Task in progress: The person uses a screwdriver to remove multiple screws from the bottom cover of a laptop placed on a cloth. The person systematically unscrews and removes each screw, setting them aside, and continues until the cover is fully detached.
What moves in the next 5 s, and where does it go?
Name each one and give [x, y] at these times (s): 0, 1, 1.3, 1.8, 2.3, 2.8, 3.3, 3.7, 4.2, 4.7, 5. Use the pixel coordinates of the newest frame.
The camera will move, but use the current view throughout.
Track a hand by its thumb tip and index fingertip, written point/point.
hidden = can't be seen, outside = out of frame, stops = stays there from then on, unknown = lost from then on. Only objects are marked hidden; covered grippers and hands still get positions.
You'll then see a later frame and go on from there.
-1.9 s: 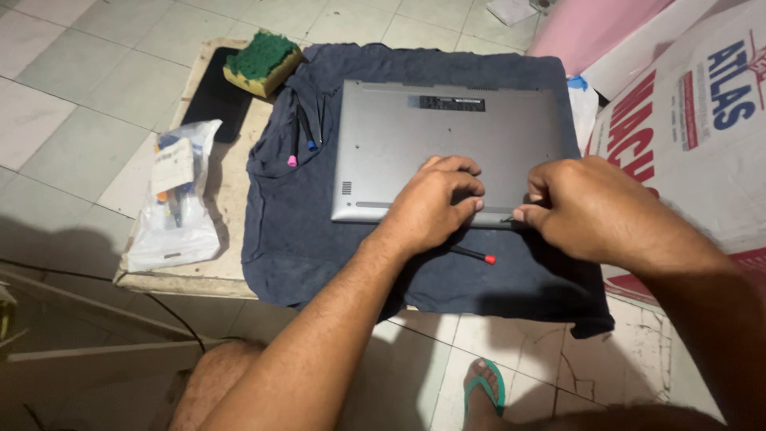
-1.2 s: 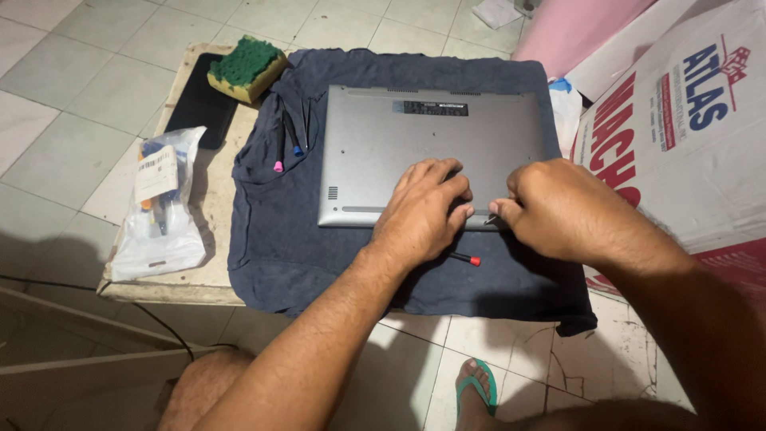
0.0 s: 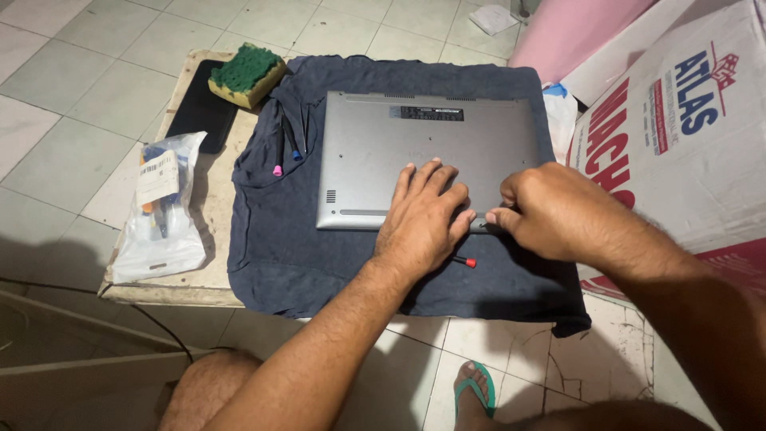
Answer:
yellow-capped screwdriver: [496, 219] [527, 216] [537, 210] [530, 202] [575, 188] [573, 179] [576, 173] [580, 182] [575, 191] [567, 163] [570, 157]
left hand: [470, 215]/[462, 195] [474, 218]/[463, 200] [473, 218]/[469, 203] [475, 227]/[471, 198] [477, 227]/[467, 184] [474, 238]/[469, 187] [340, 164]/[323, 152] [327, 152]/[322, 146] [321, 142]/[311, 123] [329, 149]/[331, 139] [326, 144]/[337, 138]
right hand: [489, 221]/[519, 220] [506, 221]/[527, 230] [509, 206]/[516, 211] [530, 179]/[528, 197] [551, 173]/[549, 197] [554, 171]/[550, 178] [556, 170]/[545, 179] [567, 172]/[549, 173] [565, 173]/[548, 173] [552, 163]/[533, 169] [555, 151]/[544, 156]

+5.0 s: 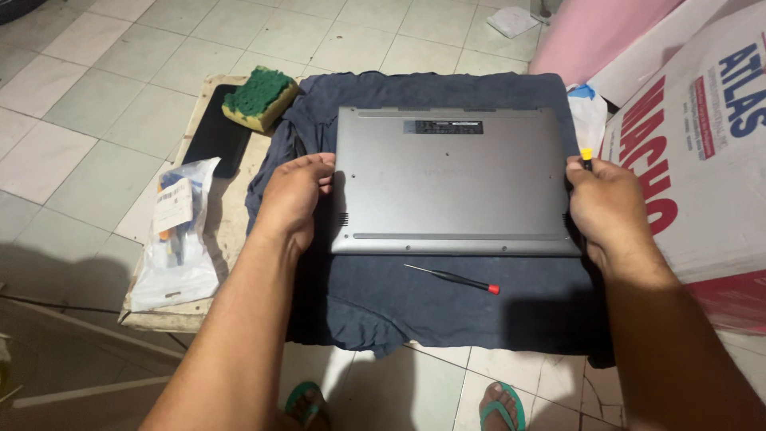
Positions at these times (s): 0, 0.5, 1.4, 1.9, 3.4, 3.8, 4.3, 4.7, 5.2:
yellow-capped screwdriver: [589, 168] [602, 174] [601, 186] [607, 187] [604, 201] [621, 176] [535, 218] [523, 225] [524, 225]
left hand: [328, 165]/[339, 158] [326, 167]/[335, 162] [462, 263]/[456, 192] [464, 260]/[467, 202] [475, 260]/[483, 215] [479, 261]/[480, 213] [479, 264]/[476, 207] stops
right hand: [571, 162]/[559, 167] [595, 158]/[572, 164] [611, 154]/[582, 164] [617, 150]/[583, 161] [600, 176]/[567, 186] [604, 163]/[576, 182] [534, 196]/[525, 221] [520, 212]/[513, 223] [514, 220]/[527, 208]

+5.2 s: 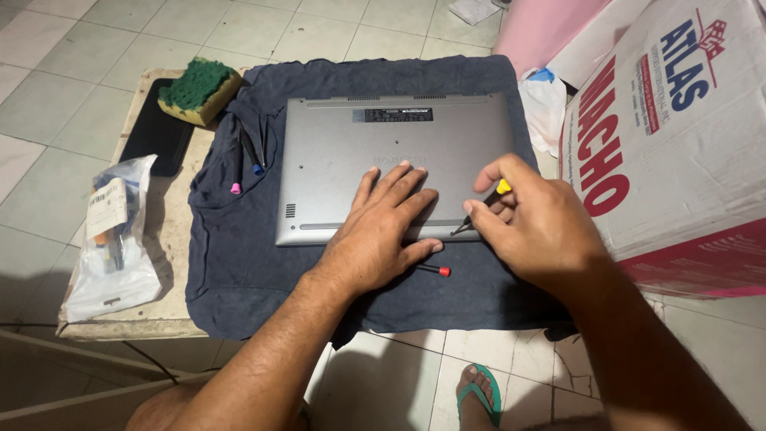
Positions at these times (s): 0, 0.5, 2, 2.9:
yellow-capped screwdriver: [478, 210] [469, 221] [461, 227] [467, 230]
right hand: [467, 205]/[480, 193] [456, 198]/[495, 219] [453, 215]/[487, 229] [460, 217]/[493, 236]

